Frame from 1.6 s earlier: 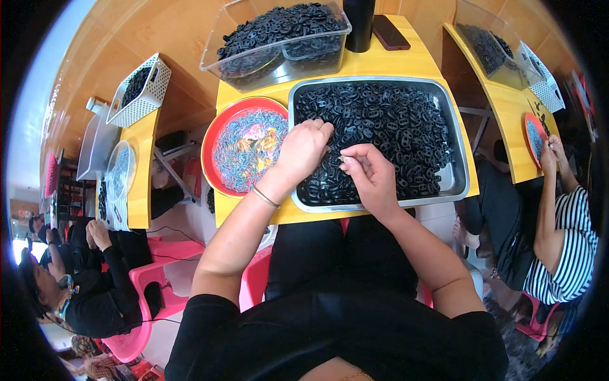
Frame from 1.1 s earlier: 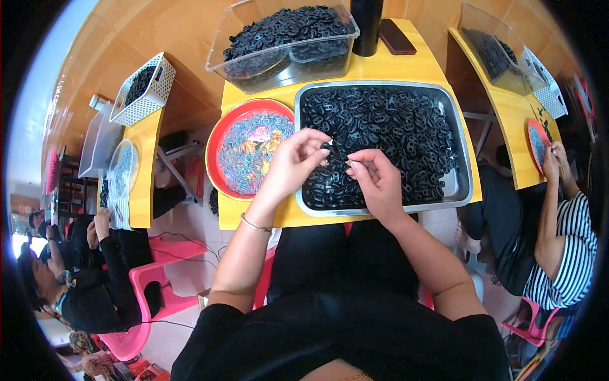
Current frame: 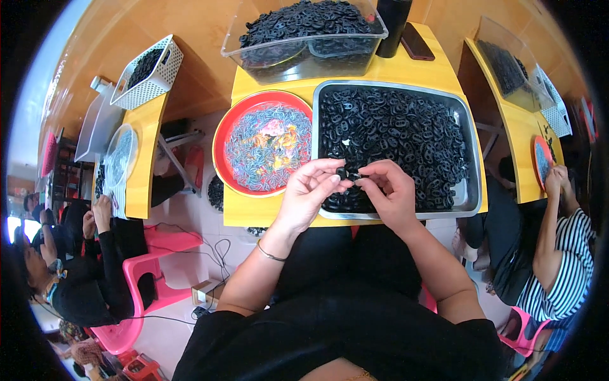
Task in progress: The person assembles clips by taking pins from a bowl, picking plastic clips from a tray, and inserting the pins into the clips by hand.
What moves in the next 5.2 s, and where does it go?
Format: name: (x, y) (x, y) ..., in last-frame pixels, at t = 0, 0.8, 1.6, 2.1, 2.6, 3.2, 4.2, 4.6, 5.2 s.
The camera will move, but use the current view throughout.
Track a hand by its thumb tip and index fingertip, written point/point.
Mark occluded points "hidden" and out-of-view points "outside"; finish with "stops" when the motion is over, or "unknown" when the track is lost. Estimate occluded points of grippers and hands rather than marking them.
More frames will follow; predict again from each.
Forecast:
black plastic clip piece: (354, 176) (353, 177) (352, 182) (352, 182) (351, 184) (348, 187) (351, 196) stops
black plastic clip piece: (342, 173) (345, 174) (350, 182) (350, 181) (349, 183) (347, 186) (350, 196) stops
left hand: (338, 175)/(342, 157) (341, 179)/(345, 161) (347, 185)/(352, 166) (346, 185)/(347, 171) (346, 187)/(349, 174) (342, 185)/(345, 173) (345, 193)/(335, 183) (347, 195)/(337, 184) (343, 191)/(337, 180)
right hand: (365, 178)/(365, 167) (362, 183)/(359, 170) (363, 183)/(362, 172) (362, 184)/(360, 175) (361, 187)/(360, 179) (353, 195)/(349, 170) (349, 207)/(350, 189) (350, 207)/(352, 192) (352, 208)/(347, 185)

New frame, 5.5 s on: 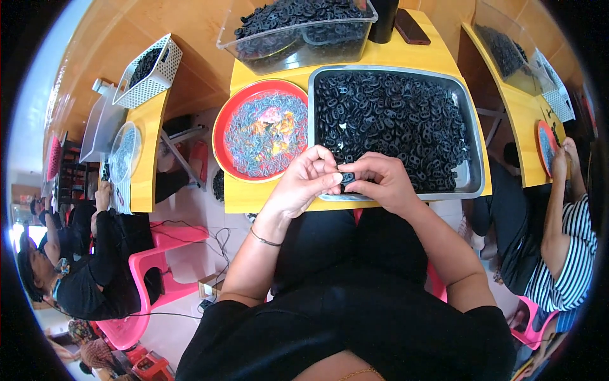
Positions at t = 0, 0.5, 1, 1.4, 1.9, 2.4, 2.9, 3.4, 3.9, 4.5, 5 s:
small metal pin: hidden hidden hidden hidden hidden (327, 135) (325, 139) (327, 140) (343, 153) (348, 159) (350, 162)
black plastic clip piece: hidden hidden hidden hidden hidden hidden hidden (340, 143) (353, 156) (352, 160) (352, 162)
left hand: (340, 172)/(334, 161) (303, 66)/(298, 63) (266, 58)/(271, 67) (269, 121)/(273, 117) (276, 123)/(275, 121) (322, 133)/(320, 125) (316, 137)/(322, 131) (321, 141)/(323, 136) (339, 155)/(336, 141) (343, 160)/(341, 144) (347, 163)/(340, 149)
right hand: (350, 188)/(345, 167) (352, 179)/(351, 152) (362, 172)/(359, 179) (355, 176)/(359, 178) (356, 174)/(359, 175) (360, 153)/(357, 147) (345, 139)/(341, 135) (351, 145)/(347, 138) (361, 160)/(358, 150) (361, 162)/(357, 151) (360, 163)/(358, 156)

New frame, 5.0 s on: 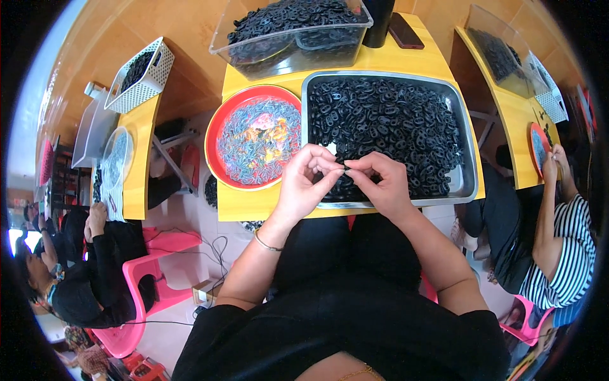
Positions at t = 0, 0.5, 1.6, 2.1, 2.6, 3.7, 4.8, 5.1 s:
small metal pin: (344, 168) (344, 164) (356, 150) (357, 152) (351, 163) (352, 161) (349, 164) (348, 165)
black plastic clip piece: (347, 168) (347, 166) (356, 153) (357, 155) (352, 160) (350, 160) (350, 164) (349, 165)
left hand: (342, 168)/(335, 154) (339, 165)/(340, 159) (344, 166)/(345, 156) (347, 165)/(349, 157) (336, 167)/(337, 154) (335, 164)/(334, 148) (335, 165)/(337, 149) (336, 166)/(340, 151)
right hand: (355, 169)/(353, 161) (356, 166)/(355, 154) (368, 153)/(366, 145) (368, 155)/(364, 146) (361, 163)/(361, 154) (362, 162)/(360, 152) (358, 168)/(356, 156) (356, 170)/(355, 159)

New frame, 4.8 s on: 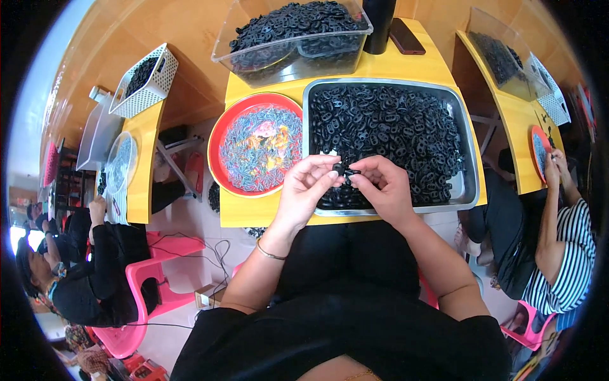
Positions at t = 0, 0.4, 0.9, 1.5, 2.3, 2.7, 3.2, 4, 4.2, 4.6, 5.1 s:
black plastic clip piece: (350, 172) (349, 173) (347, 175) (344, 179) (347, 172) (347, 173) (347, 173) (347, 174) (347, 175) (348, 174) (348, 188)
black plastic clip piece: (341, 169) (341, 170) (342, 172) (343, 177) (343, 171) (345, 172) (345, 172) (346, 173) (346, 174) (346, 174) (347, 188)
right hand: (357, 176)/(356, 164) (356, 178)/(355, 167) (355, 178)/(354, 167) (355, 181)/(353, 174) (358, 175)/(355, 164) (357, 175)/(358, 165) (357, 177)/(358, 168) (356, 178)/(358, 170) (356, 179)/(358, 171) (353, 181)/(353, 166) (347, 196)/(345, 177)

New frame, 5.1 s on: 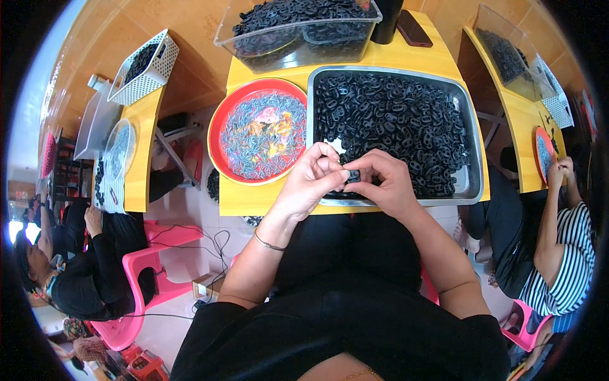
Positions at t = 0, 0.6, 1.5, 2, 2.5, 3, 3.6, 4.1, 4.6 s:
left hand: (347, 170)/(339, 156) (345, 173)/(334, 157) (344, 171)/(334, 157) (343, 164)/(336, 151) outside (256, 120)/(259, 115) (276, 127)/(277, 119) (275, 122)/(276, 117) (270, 118)/(273, 115)
right hand: (352, 184)/(350, 165) (349, 190)/(351, 171) (351, 186)/(349, 166) (353, 186)/(354, 152) (359, 172)/(358, 148) (358, 172)/(356, 160) stops

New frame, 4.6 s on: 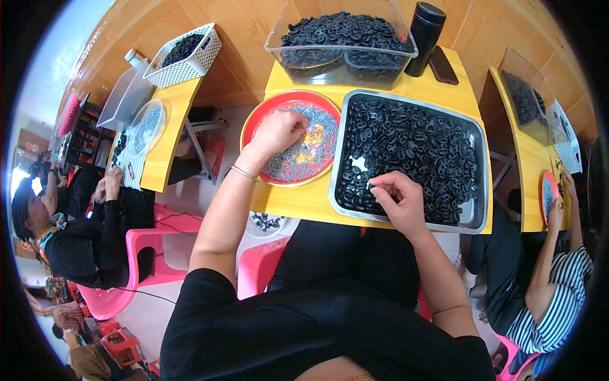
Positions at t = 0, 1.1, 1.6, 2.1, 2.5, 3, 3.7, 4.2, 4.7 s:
small metal pin: hidden hidden (357, 155) (354, 154) (356, 157) (362, 166) (372, 173) stops
left hand: (302, 127)/(305, 125) (303, 123)/(299, 124) (355, 156)/(357, 151) (351, 157)/(352, 148) (353, 158)/(355, 150) (359, 165)/(358, 156) (368, 175)/(368, 156) stops
right hand: (376, 188)/(375, 180) (376, 188)/(376, 182) (384, 179)/(381, 173) (379, 167)/(377, 163) (381, 173)/(379, 169) (381, 175)/(377, 166) (383, 178)/(382, 169) (381, 179)/(381, 173) (380, 180)/(379, 173)

